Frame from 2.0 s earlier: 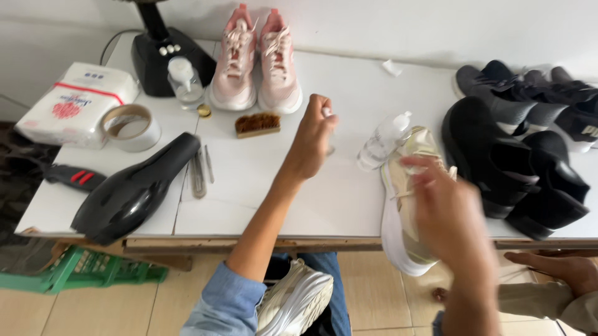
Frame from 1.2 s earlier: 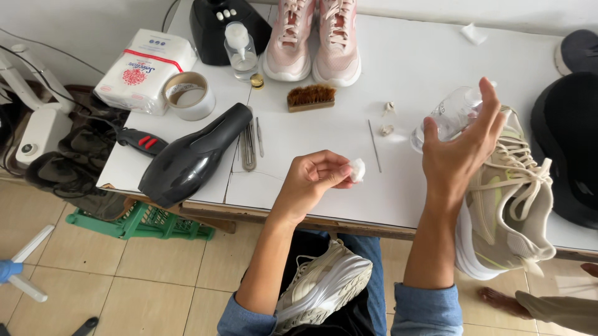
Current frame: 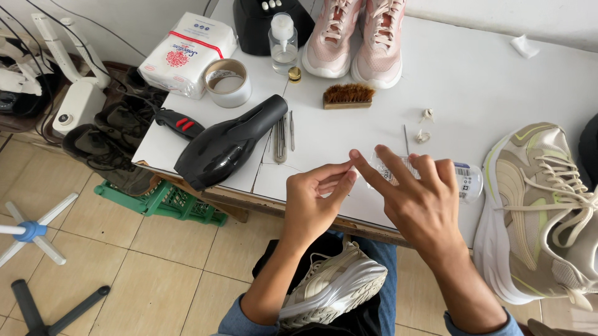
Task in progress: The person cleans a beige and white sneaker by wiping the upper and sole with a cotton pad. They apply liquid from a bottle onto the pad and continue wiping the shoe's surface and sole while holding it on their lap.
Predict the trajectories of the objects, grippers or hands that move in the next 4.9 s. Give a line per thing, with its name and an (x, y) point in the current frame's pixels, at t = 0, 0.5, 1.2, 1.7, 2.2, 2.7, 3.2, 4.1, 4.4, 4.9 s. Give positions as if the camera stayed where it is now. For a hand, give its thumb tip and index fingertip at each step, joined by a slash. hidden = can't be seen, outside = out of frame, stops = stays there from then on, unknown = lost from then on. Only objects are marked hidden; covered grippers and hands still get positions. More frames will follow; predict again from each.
beige and white sneaker: (333, 287) (333, 287) (333, 287) (333, 287) (333, 287) (333, 287) (326, 290) outside stops
white cotton pad: (354, 171) (354, 184) (368, 191) (373, 207) (379, 201) (391, 233) (388, 291) (392, 320) hidden hidden
clear plastic bottle: (425, 177) (400, 194) (475, 178) (477, 173) (474, 177) (469, 181) (469, 181) hidden hidden hidden
left hand: (355, 177)/(355, 165) (362, 194)/(359, 181) (371, 208)/(370, 190) (367, 209)/(370, 206) (375, 205)/(375, 201) (385, 231)/(386, 227) (337, 257)/(328, 247) (383, 319)/(359, 315) (382, 316)/(357, 316) (378, 314)/(351, 314)
right hand: (410, 170)/(354, 152) (402, 197)/(367, 172) (453, 170)/(514, 157) (453, 162)/(528, 156) (455, 161)/(516, 161) (423, 246)/(445, 225) (384, 293)/(388, 285) (392, 317)/(392, 317) outside (378, 330)/(377, 331)

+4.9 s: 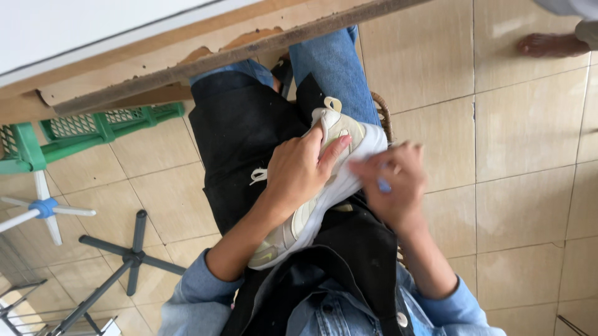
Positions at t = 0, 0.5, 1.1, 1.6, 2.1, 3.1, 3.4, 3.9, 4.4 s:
beige and white sneaker: (320, 187) (319, 185) (299, 198) (250, 246) outside outside outside outside (195, 276)
white cotton pad: hidden hidden (357, 150) (293, 201) (270, 227) (259, 238) (268, 231) (263, 223) (259, 228)
left hand: (349, 141)/(320, 154) (342, 133)/(317, 142) (327, 149)/(307, 127) (266, 151)/(257, 131) (211, 225)/(188, 185) (201, 246)/(168, 198) (219, 225)/(153, 191) (218, 208)/(167, 188) (197, 175)/(151, 165)
right hand: (353, 162)/(352, 163) (349, 166)/(348, 168) (355, 153)/(361, 145) (297, 203)/(296, 195) (281, 232)/(275, 217) (264, 243)/(260, 232) (276, 235)/(272, 231) (262, 224)/(259, 218) (258, 227)/(258, 225)

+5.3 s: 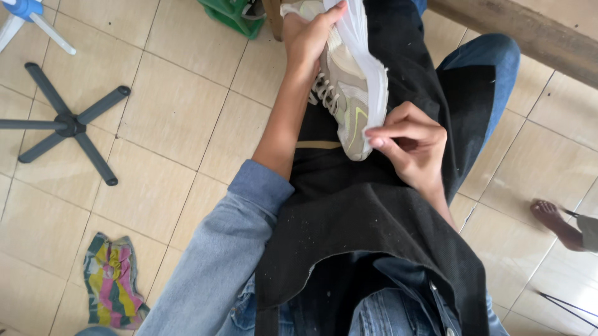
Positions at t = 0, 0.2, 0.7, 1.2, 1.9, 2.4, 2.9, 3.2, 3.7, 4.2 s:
beige and white sneaker: (350, 67) (349, 65) (393, 81) (410, 108) hidden hidden hidden hidden hidden hidden
white cotton pad: (367, 138) (355, 159) (472, 124) (493, 153) (526, 76) outside outside outside outside outside
thin metal pick: hidden hidden hidden hidden hidden outside outside outside outside (522, 4)
left hand: (346, 3)/(334, 25) (342, 5)/(332, 16) outside/(370, 5) (432, 32)/(441, 38) (523, 87)/(537, 67) outside outside outside outside outside
right hand: (370, 137)/(370, 130) (357, 163)/(360, 156) (481, 134)/(480, 126) (485, 157)/(497, 157) (514, 89)/(530, 83) outside outside outside outside (523, 14)/(513, 8)

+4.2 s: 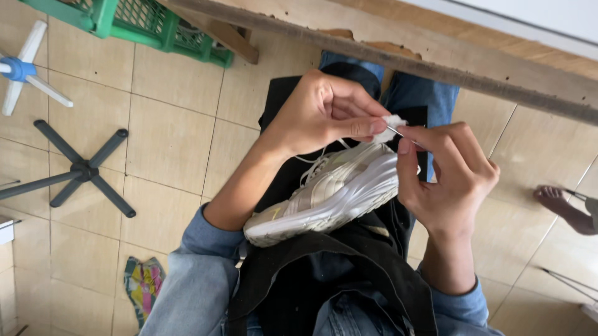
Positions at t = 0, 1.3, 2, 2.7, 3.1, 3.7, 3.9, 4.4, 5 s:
beige and white sneaker: (327, 198) (330, 173) (343, 175) (323, 216) (326, 215) (325, 214) (326, 212) stops
white cotton pad: (390, 128) (408, 143) (349, 235) (343, 214) (341, 210) (347, 213) (346, 207) (357, 212) (362, 208)
left hand: (384, 133)/(387, 119) (275, 170)/(270, 139) (410, 121)/(401, 123) (387, 193)/(392, 185) (386, 193)/(388, 182) (386, 190)/(391, 182) (386, 183)/(388, 175) stops
right hand: (412, 135)/(401, 132) (404, 141)/(407, 137) (344, 235)/(345, 233) (366, 215)/(346, 215) (365, 219)/(342, 213) (375, 218)/(350, 215) (373, 217)/(346, 208) (388, 213)/(357, 210) (396, 225)/(364, 207)

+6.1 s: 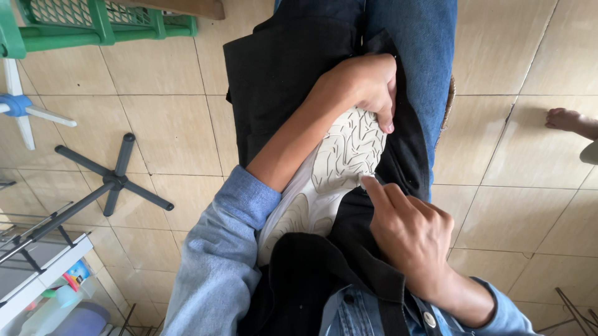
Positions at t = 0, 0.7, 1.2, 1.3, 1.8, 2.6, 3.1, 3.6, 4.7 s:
white cotton pad: (365, 179) (337, 151) (336, 153) (330, 148) (365, 139) (381, 151) (359, 150) (352, 150) (449, 115)
left hand: (387, 134)/(387, 120) (389, 133)/(391, 120) (389, 136)/(385, 110) (390, 135)/(385, 109) (385, 133)/(389, 102) (391, 136)/(391, 119) (389, 133)/(389, 117) (385, 130)/(386, 116) (453, 57)/(439, 76)
right hand: (405, 204)/(367, 182) (354, 145)/(341, 149) (376, 151)/(337, 153) (374, 150)/(333, 149) (384, 142)/(370, 136) (392, 156)/(381, 146) (389, 161)/(357, 154) (382, 159)/(354, 150) (457, 118)/(457, 108)

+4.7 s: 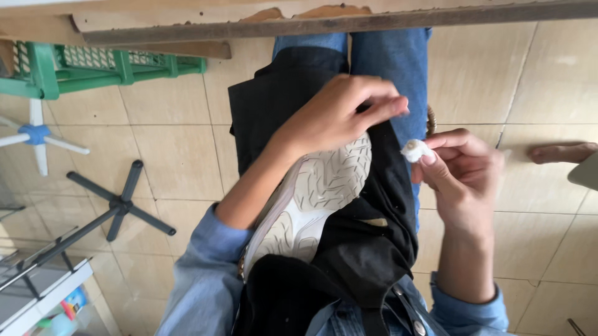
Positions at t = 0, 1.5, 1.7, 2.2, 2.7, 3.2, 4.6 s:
white cotton pad: (416, 150) (407, 125) (400, 130) (403, 137) (368, 163) (346, 179) (344, 177)
left hand: (408, 106)/(404, 118) (401, 136)/(403, 121) (393, 136)/(400, 121) (399, 148)/(402, 133) (406, 142)/(413, 128) (391, 158)/(397, 148) (384, 160)/(393, 149)
right hand: (422, 152)/(422, 144) (407, 140)/(410, 135) (414, 133)/(412, 137) (377, 157)/(417, 129) (411, 129)/(416, 134) (365, 176)/(351, 178) (364, 186)/(344, 177)

